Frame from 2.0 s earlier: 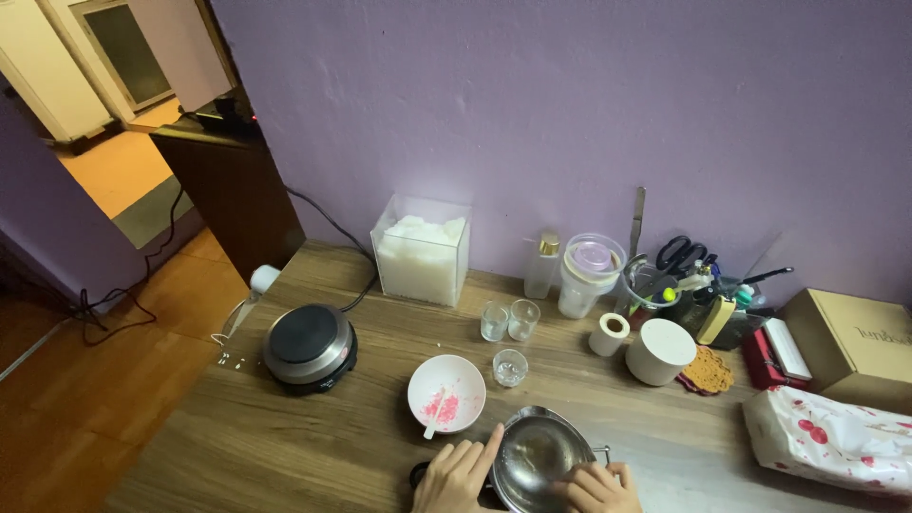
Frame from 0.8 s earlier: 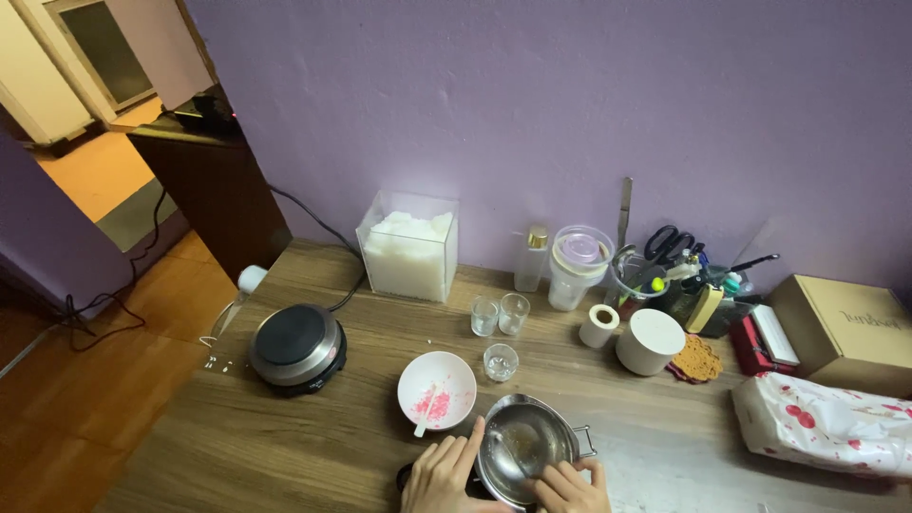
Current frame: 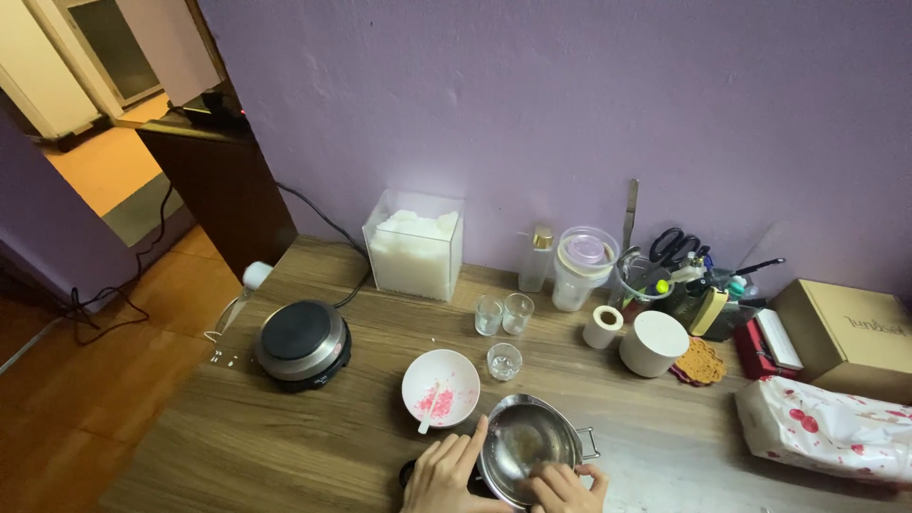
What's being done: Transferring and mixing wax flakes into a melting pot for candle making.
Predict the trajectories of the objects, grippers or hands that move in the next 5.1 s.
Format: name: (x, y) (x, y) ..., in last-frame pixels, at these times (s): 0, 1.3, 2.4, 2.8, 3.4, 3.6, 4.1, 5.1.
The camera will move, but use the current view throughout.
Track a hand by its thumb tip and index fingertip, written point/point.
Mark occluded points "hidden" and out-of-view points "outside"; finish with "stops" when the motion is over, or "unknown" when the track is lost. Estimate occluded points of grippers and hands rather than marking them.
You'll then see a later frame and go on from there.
right hand: (545, 486)/(536, 494) (549, 490)/(541, 500) (536, 490)/(532, 490) (538, 492)/(532, 495) (543, 492)/(538, 493) (542, 489)/(539, 492) (538, 495)/(542, 489) (560, 499)/(542, 497)

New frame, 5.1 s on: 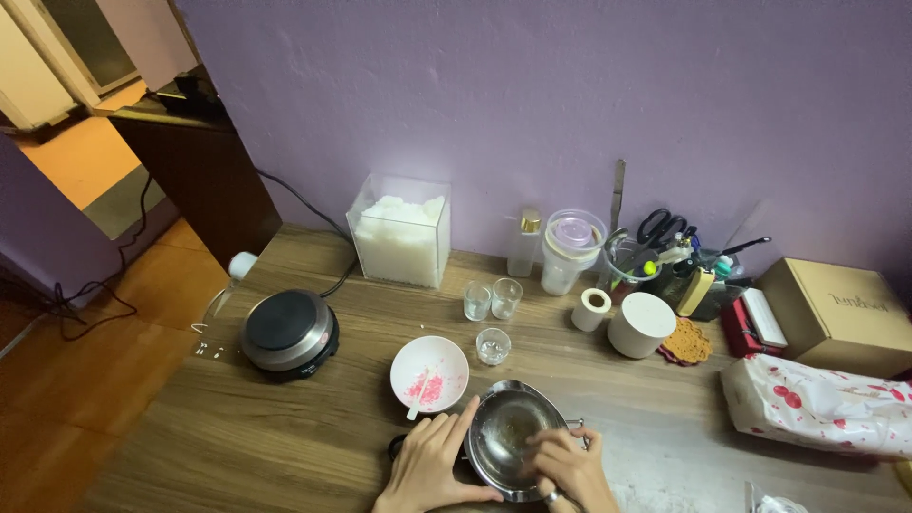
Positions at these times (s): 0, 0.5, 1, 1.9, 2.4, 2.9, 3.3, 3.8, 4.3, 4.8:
right hand: (549, 479)/(531, 478) (529, 469)/(526, 467) (533, 464)/(526, 451) (529, 469)/(532, 476) (533, 471)/(541, 477) (537, 471)/(537, 480) (549, 463)/(545, 478) (539, 471)/(534, 472) (532, 471)/(541, 482) (513, 476)/(537, 483)

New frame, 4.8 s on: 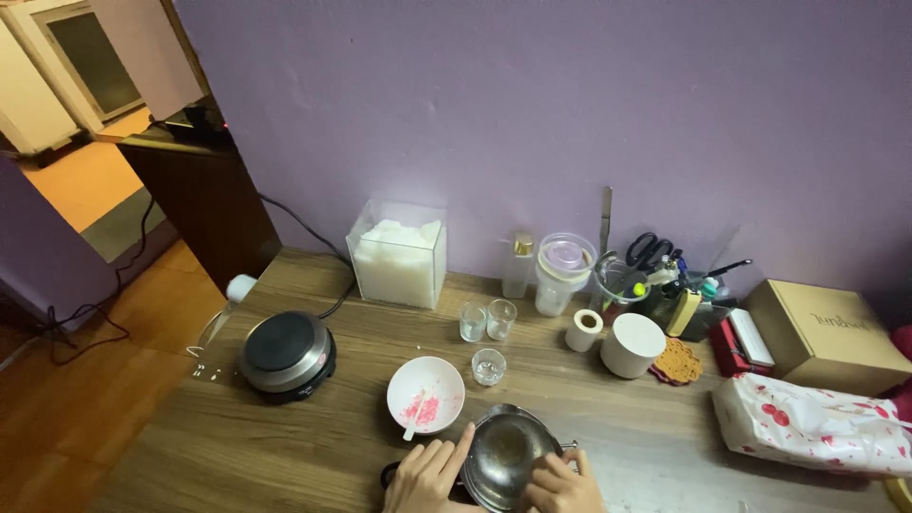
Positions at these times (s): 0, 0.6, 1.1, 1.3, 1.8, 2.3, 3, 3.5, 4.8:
steel melting pot with black handle: (510, 457) (512, 457) (511, 457) (510, 457) (509, 456) (509, 455) (504, 450) (504, 447) (500, 442)
thin metal stirring spoon: (527, 484) (526, 482) (534, 481) (526, 485) (530, 479) (528, 466) (535, 465) (546, 468) (550, 489)
right hand: (508, 496)/(531, 504) (525, 482)/(534, 486) (539, 485)/(543, 487) (530, 489)/(537, 496) (532, 484)/(535, 483) (526, 477)/(520, 460) (538, 470)/(535, 462) (553, 470)/(544, 457) (557, 490)/(543, 487)

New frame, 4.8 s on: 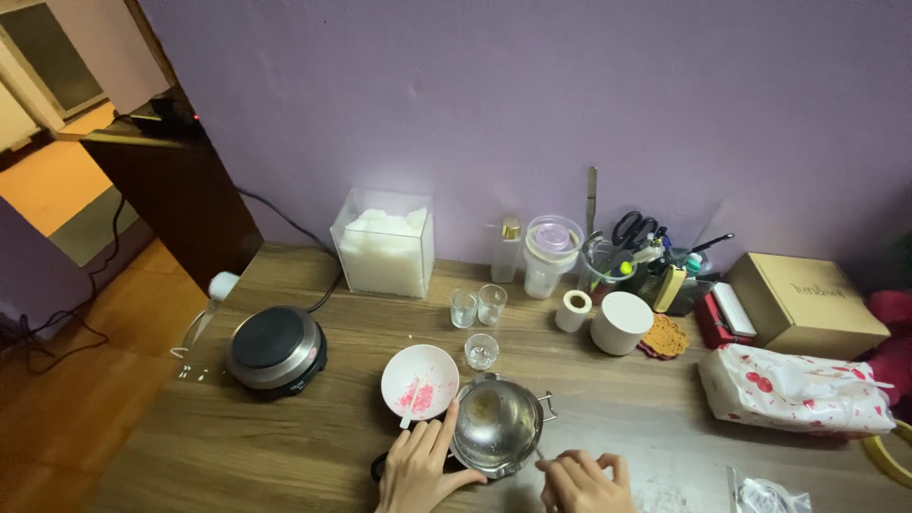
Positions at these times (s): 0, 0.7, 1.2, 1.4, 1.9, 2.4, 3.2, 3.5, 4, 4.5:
thin metal stirring spoon: (549, 469) (535, 488) (554, 480) (551, 489) (548, 486) (548, 490) (544, 491) (557, 451) (469, 408) (480, 400)
left hand: (492, 477)/(454, 402) (495, 480)/(461, 407) (495, 479)/(462, 406) (496, 478)/(460, 405) (496, 481)/(458, 403) (495, 477)/(450, 399) (494, 480)/(446, 391) (492, 485)/(448, 390) (498, 490)/(461, 405) (411, 375)/(410, 373)
right hand: (556, 469)/(542, 468) (526, 490)/(527, 496) (546, 476)/(530, 467) (540, 482)/(529, 485) (555, 486)/(537, 488) (561, 490)/(536, 494) (549, 486)/(526, 493) (537, 433)/(516, 440) (479, 425)/(453, 407) (479, 397)/(464, 395)

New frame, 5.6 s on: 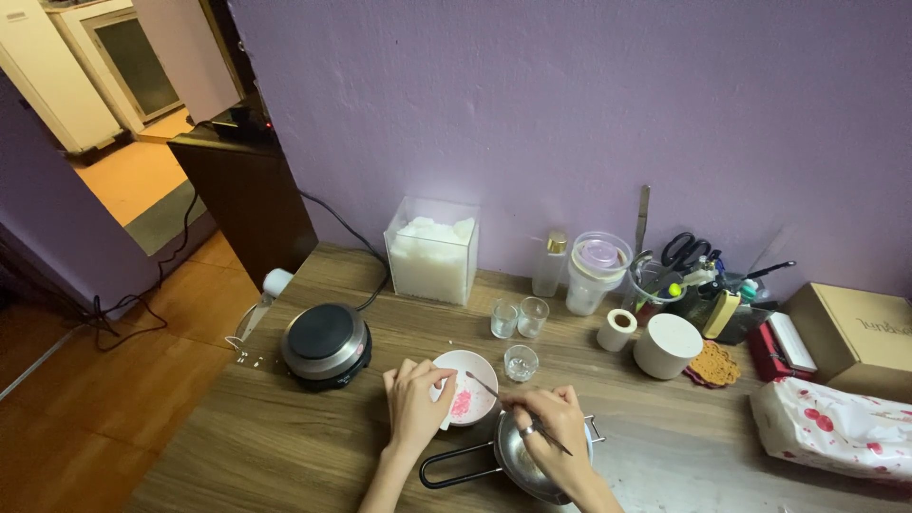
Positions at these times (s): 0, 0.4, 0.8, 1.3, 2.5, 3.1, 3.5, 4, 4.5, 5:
thin metal stirring spoon: (519, 412) (522, 414) (506, 411) (494, 419) (501, 420) (504, 424) (511, 421) stops
left hand: (456, 377)/(456, 375) (461, 382)/(450, 391) (452, 378)/(459, 378) (450, 377)/(456, 381) (443, 370)/(442, 400) (445, 371)/(465, 378) (450, 375)/(468, 381) (447, 373)/(466, 376) (449, 375)/(457, 374) (456, 384)/(456, 384)
right hand: (521, 409)/(499, 403) (531, 416)/(503, 406) (513, 422)/(494, 411) (506, 428)/(488, 422) (514, 434)/(489, 420) (507, 428)/(487, 423) (512, 419)/(493, 421) (512, 440)/(496, 427) (511, 432)/(496, 429) (517, 442)/(496, 421)

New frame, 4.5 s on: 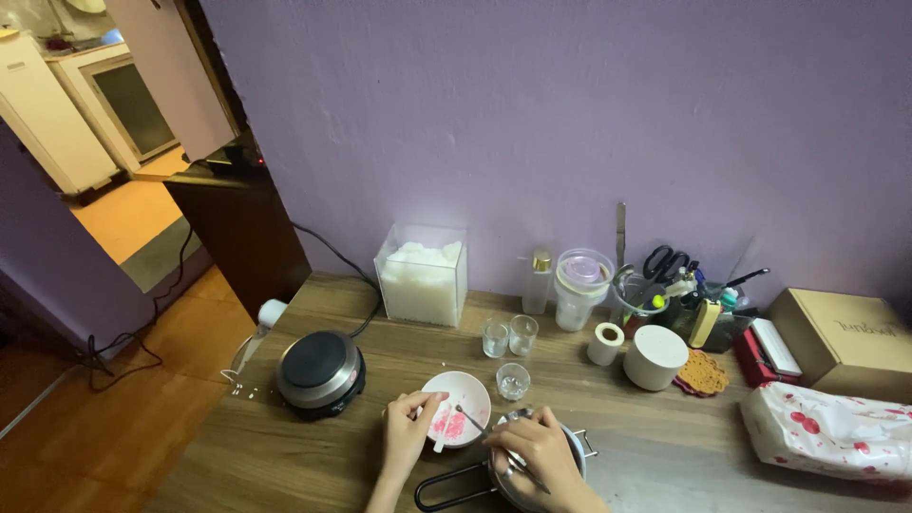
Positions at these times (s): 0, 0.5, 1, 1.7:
thin metal stirring spoon: (499, 445) (502, 439) (512, 429) (509, 435)
left hand: (439, 396)/(448, 395) (447, 406)/(448, 406) stops
right hand: (499, 449)/(485, 447) (506, 459)/(486, 439) (510, 425)/(497, 424) (501, 439)/(491, 435)

